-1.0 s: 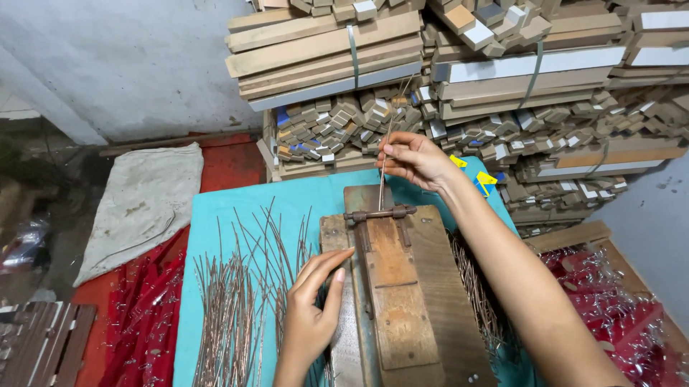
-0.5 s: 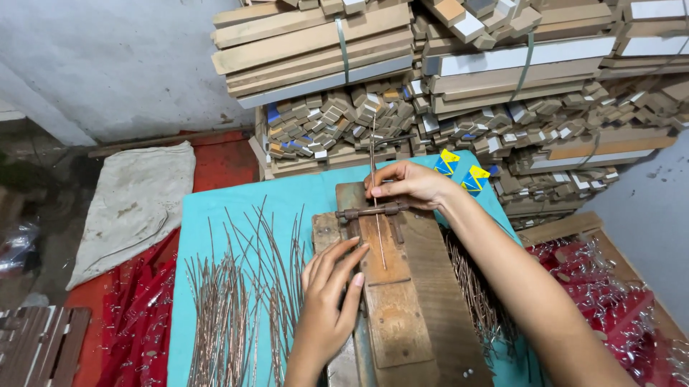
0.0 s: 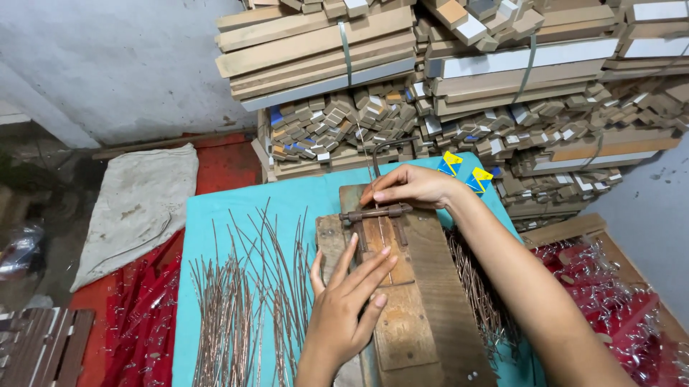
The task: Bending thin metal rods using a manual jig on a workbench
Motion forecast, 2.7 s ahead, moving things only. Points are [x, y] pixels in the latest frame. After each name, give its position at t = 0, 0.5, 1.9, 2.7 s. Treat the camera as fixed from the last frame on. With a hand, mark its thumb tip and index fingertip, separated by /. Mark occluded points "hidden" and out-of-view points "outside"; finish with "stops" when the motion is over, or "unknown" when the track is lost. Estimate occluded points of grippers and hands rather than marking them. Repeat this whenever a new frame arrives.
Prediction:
thin copper-colored metal rods: [377, 206] [374, 199] [384, 249] [373, 242]
curved metal jig lever: [376, 154] [372, 158] [457, 219] [377, 145]
left hand: [384, 292]/[394, 257] [395, 315]/[394, 257] [407, 346]/[406, 280] [390, 338]/[390, 275]
right hand: [376, 199]/[364, 200] [368, 152]/[386, 163] [493, 340]/[492, 353] [368, 145]/[376, 134]

